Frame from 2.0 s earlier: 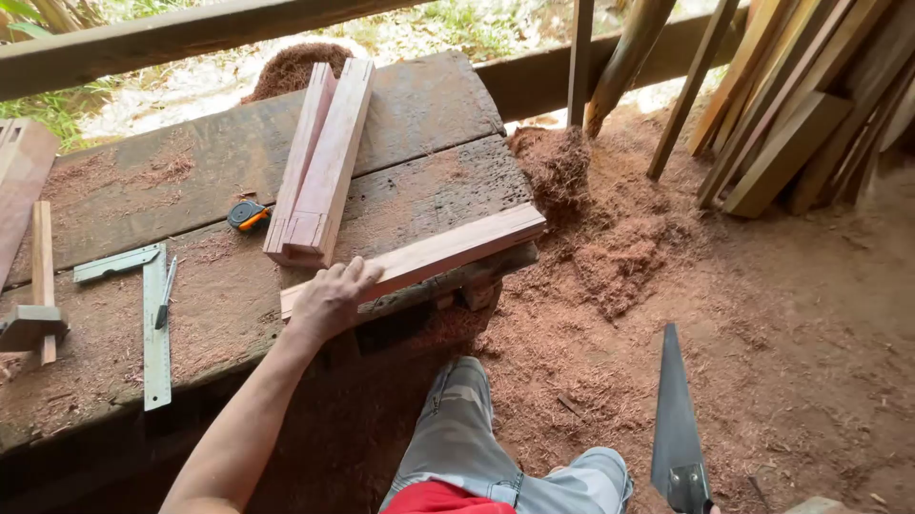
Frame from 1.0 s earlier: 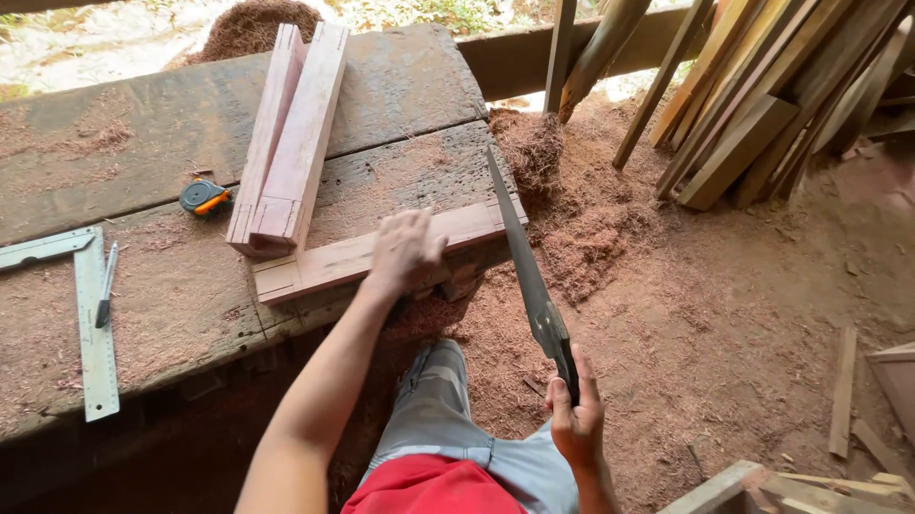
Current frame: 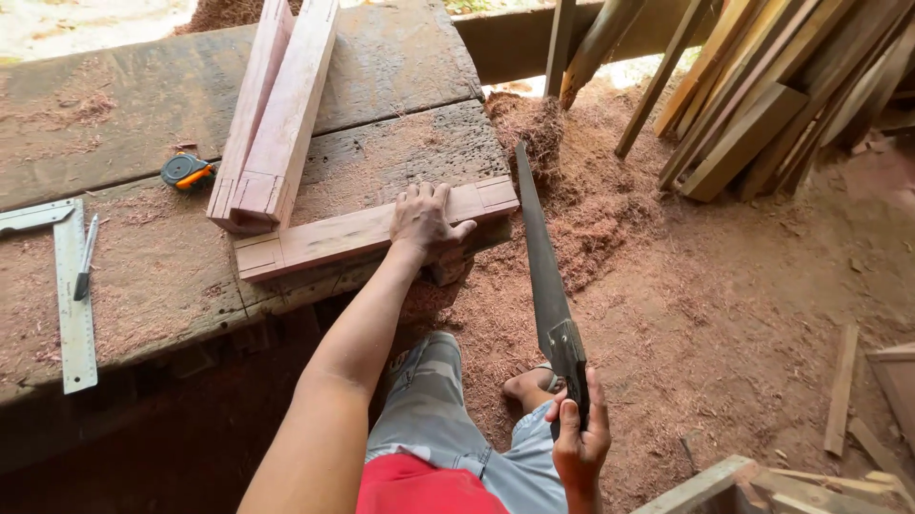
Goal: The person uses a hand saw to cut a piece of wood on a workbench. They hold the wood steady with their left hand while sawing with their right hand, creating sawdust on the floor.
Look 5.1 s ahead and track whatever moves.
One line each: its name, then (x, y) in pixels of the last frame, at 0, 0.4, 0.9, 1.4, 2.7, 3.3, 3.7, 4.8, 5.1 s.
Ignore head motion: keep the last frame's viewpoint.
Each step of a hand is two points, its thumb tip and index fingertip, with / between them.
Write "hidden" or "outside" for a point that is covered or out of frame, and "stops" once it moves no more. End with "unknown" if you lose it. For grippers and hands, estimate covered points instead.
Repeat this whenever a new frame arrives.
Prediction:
hand saw with black handle: (549, 293) (532, 284) (520, 280) (529, 275) (560, 247) (513, 247) (513, 255) (539, 338) (507, 254)
pinkish wooden board with pencil marks: (377, 230) (375, 227) (371, 225) (370, 223) (364, 213) (357, 218) (355, 218) (348, 228) (348, 229)
left hand: (472, 224)/(442, 195) (472, 221)/(440, 187) (470, 220)/(438, 185) (469, 209)/(436, 196) (453, 204)/(446, 176) (470, 175)/(449, 193) (468, 175)/(445, 194) (465, 181)/(444, 199) (465, 183)/(441, 199)
right hand: (569, 402)/(589, 368) (553, 398)/(573, 365) (539, 377)/(559, 344) (548, 379)/(567, 348) (570, 387)/(605, 343) (545, 350)/(561, 312) (547, 359)/(558, 321) (592, 476)/(605, 436) (540, 357)/(556, 316)

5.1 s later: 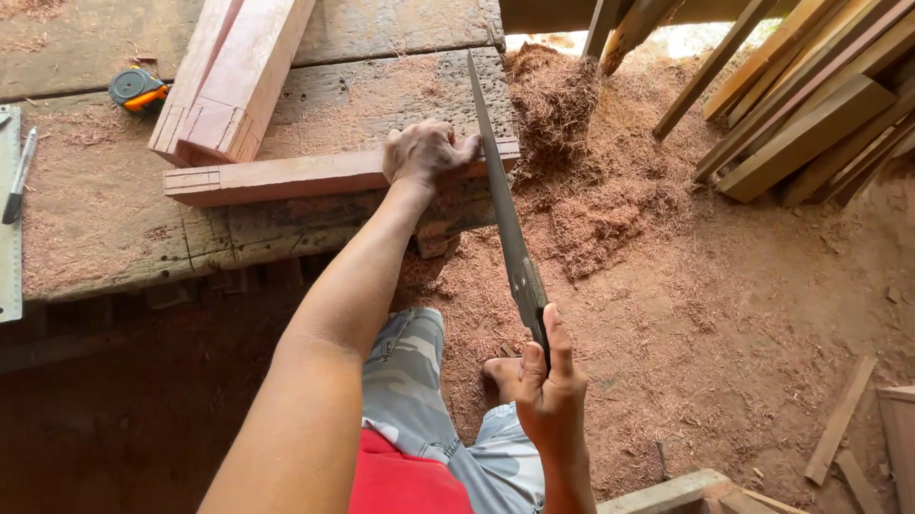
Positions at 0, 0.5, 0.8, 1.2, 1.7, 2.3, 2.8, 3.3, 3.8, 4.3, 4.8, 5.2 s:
hand saw with black handle: (509, 228) (510, 246) (527, 314) (497, 182) (509, 259) (521, 317) (493, 149) (510, 251) (509, 268) (491, 128) stops
left hand: (479, 139)/(450, 154) (475, 177)/(444, 158) (446, 155)/(446, 165) (464, 174)/(445, 163) (468, 179)/(444, 170) (469, 166)/(445, 172) (467, 178)/(445, 168) (458, 171)/(446, 171) (458, 169)/(445, 172) (475, 182)/(448, 166) (462, 173)/(452, 172) (476, 175)/(453, 160)
right hand: (524, 349)/(551, 307) (531, 375)/(552, 336) (559, 469)/(584, 434) (516, 315)/(539, 274) (534, 407)/(557, 375) (549, 489)/(573, 461) (505, 255)/(525, 217) (531, 381)/(538, 337) (527, 419)/(553, 390) (506, 242)/(528, 208) unknown

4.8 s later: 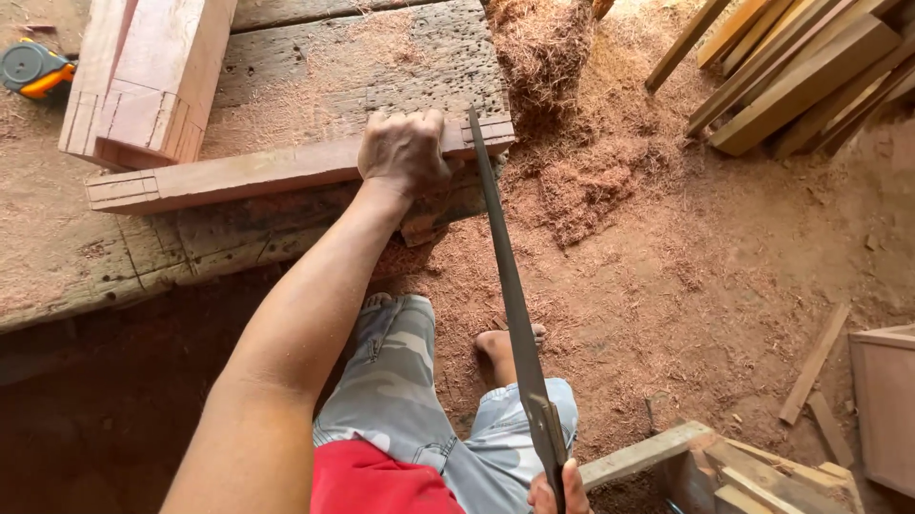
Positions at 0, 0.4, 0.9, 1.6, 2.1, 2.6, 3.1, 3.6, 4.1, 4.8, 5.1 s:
hand saw with black handle: (470, 100) (470, 98) (522, 326) (479, 136) (481, 121) (474, 67) (489, 175) (474, 78) (495, 208) (472, 77) (509, 283)
left hand: (439, 149)/(429, 149) (454, 149)/(429, 134) (442, 151)/(431, 142) (453, 159)/(429, 145) (435, 135)/(430, 148) (456, 147)/(427, 137) (459, 146)/(438, 140) (463, 149)/(439, 144) (460, 147)/(447, 141) (456, 132)/(443, 128) (452, 143)/(450, 126)

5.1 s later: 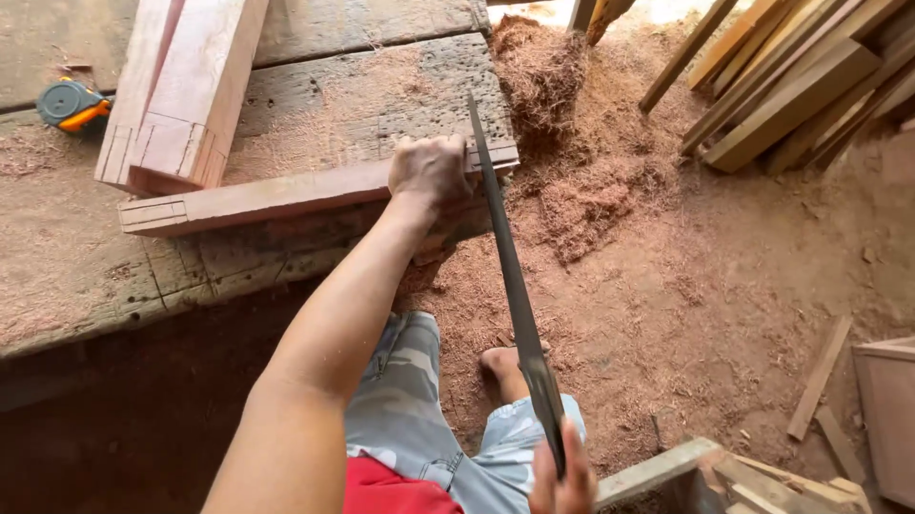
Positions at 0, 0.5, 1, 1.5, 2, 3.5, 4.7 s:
hand saw with black handle: (518, 300) (476, 116) (475, 105) (475, 93) (514, 270) (506, 229) (568, 360)
pinkish wooden board with pencil marks: (320, 188) (316, 188) (323, 190) (325, 186) (322, 189) (326, 186) (348, 189)
left hand: (460, 167)/(458, 151) (473, 162)/(444, 167) (464, 170)/(454, 161) (467, 163)/(450, 160) (468, 164)/(450, 160) (471, 159)/(452, 165) (484, 173)/(472, 165)
right hand: (540, 422)/(565, 396) (498, 248)/(522, 211) unknown

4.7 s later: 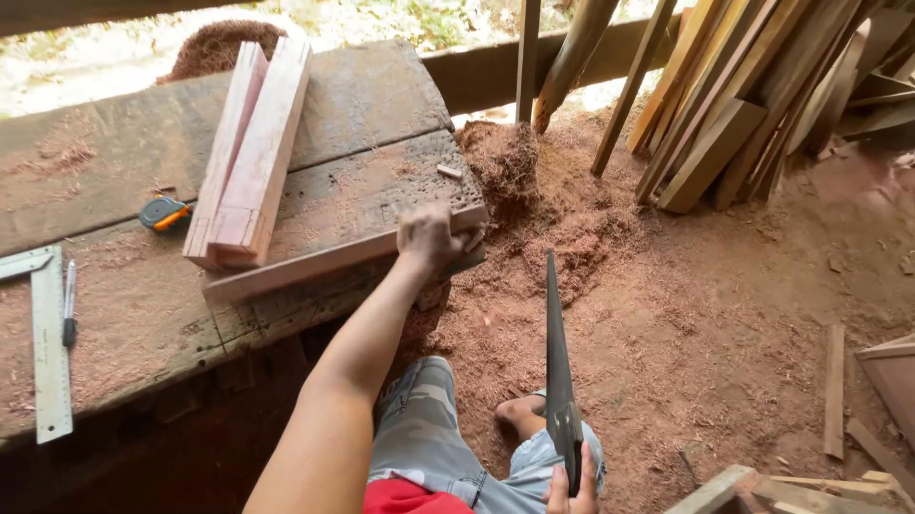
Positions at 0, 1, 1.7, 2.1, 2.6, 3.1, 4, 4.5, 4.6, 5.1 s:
hand saw with black handle: (559, 383) (532, 390) (467, 266) (462, 271) (475, 302) (495, 336) (478, 300) (467, 273) (464, 271) (482, 304)
pinkish wooden board with pencil marks: (347, 256) (354, 253) (338, 261) (334, 263) (332, 260) (331, 261) (327, 265) stops
left hand: (454, 228)/(445, 224) (413, 257)/(386, 217) (430, 213)/(424, 223) (430, 212)/(420, 223) (427, 211)/(418, 222) (427, 209)/(419, 220) (428, 212)/(420, 224) (440, 266)/(418, 219) stops
right hand: (559, 467)/(587, 441) (556, 484)/(575, 464) (499, 358)/(518, 321) (489, 365)/(505, 327) (515, 403)/(524, 364) (536, 433)/(548, 395) (524, 403)/(534, 366) (510, 365)/(520, 323) (512, 366)/(521, 325) (533, 414)/(541, 373)

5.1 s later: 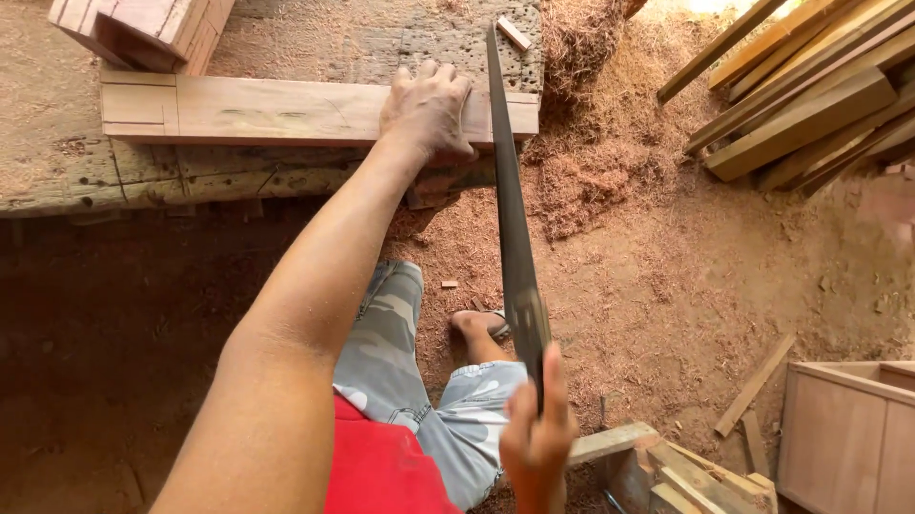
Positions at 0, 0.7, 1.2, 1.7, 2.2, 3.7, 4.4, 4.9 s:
hand saw with black handle: (515, 243) (516, 179) (524, 272) (519, 267) (518, 185) (516, 246) (522, 263) (514, 129)
right hand: (528, 390)/(556, 352) (507, 318)/(535, 283) (543, 433)/(574, 401) (536, 434)/(569, 402) (524, 317)/(557, 277) (526, 401)/(560, 371) (535, 418)/(568, 387) (523, 263)/(548, 224)

